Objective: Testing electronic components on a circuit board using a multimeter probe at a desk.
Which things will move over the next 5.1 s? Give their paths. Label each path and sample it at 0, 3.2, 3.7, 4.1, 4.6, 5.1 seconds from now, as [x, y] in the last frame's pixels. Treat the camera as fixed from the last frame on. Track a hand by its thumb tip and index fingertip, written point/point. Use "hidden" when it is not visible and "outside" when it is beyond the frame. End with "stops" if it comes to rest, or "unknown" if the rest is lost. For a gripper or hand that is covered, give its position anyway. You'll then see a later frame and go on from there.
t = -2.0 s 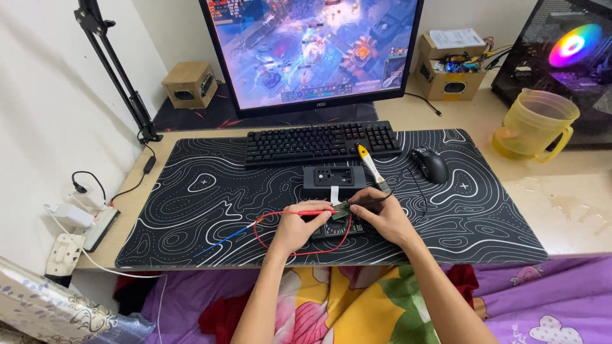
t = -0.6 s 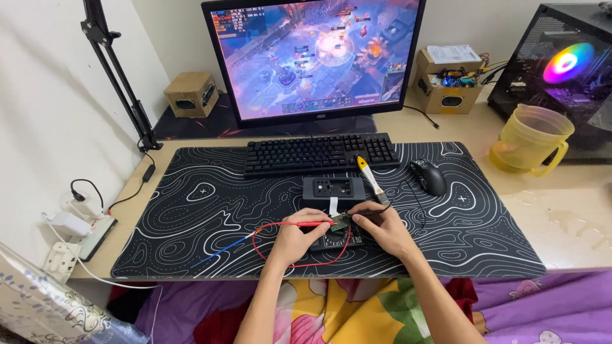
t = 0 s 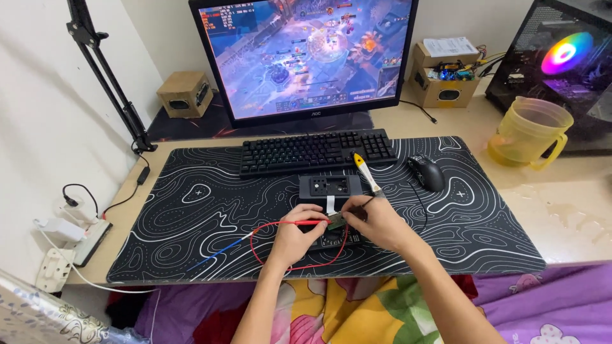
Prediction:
red multimeter probe: [311, 222] [342, 195] [345, 201] [346, 198] [336, 195] [327, 197]
black multimeter probe: [357, 210] [352, 197] [355, 203] [355, 199] [344, 194] [355, 197]
right hand: [346, 217]/[342, 215] [334, 203]/[341, 202] [339, 206]/[343, 204] [339, 204]/[342, 202] [334, 204]/[346, 203] [342, 200]/[346, 199]

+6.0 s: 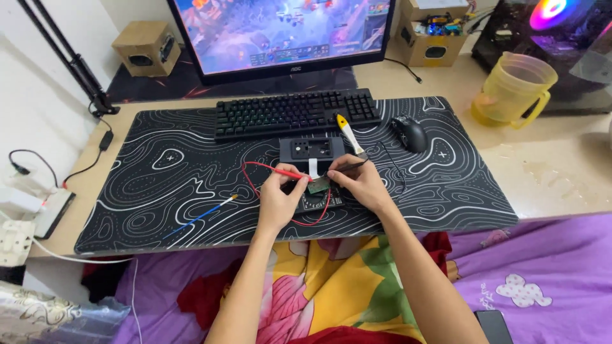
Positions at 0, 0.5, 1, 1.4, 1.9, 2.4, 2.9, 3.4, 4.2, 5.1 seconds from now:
black multimeter probe: [348, 167] [347, 167] [347, 169] [347, 168] [347, 168] [348, 166] [349, 168] [349, 167] [350, 167] [345, 180]
right hand: [329, 175]/[329, 169] [331, 173]/[330, 169] [328, 175]/[326, 171] [329, 175]/[326, 170] [329, 174]/[327, 170] [332, 172]/[329, 169] [332, 172]/[329, 170] [331, 172]/[328, 170] [334, 172]/[330, 170] [322, 192]/[321, 170]

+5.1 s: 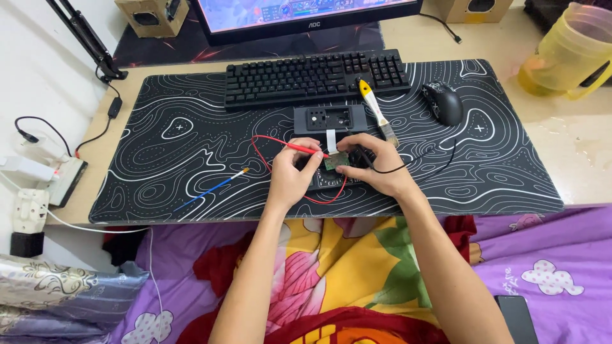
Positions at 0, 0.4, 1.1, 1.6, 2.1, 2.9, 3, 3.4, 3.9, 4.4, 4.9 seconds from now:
black multimeter probe: [364, 156] [365, 156] [364, 158] [363, 157] [371, 135] [366, 143] stops
left hand: [320, 155]/[320, 152] [321, 156]/[322, 153] [330, 164]/[330, 157] [329, 166]/[332, 159] [330, 162]/[330, 159] [327, 157]/[329, 156] stops
right hand: [338, 169]/[338, 144] [339, 169]/[337, 144] [338, 169]/[335, 146] [338, 169]/[336, 145] [359, 139]/[354, 138] [348, 151]/[345, 145] stops

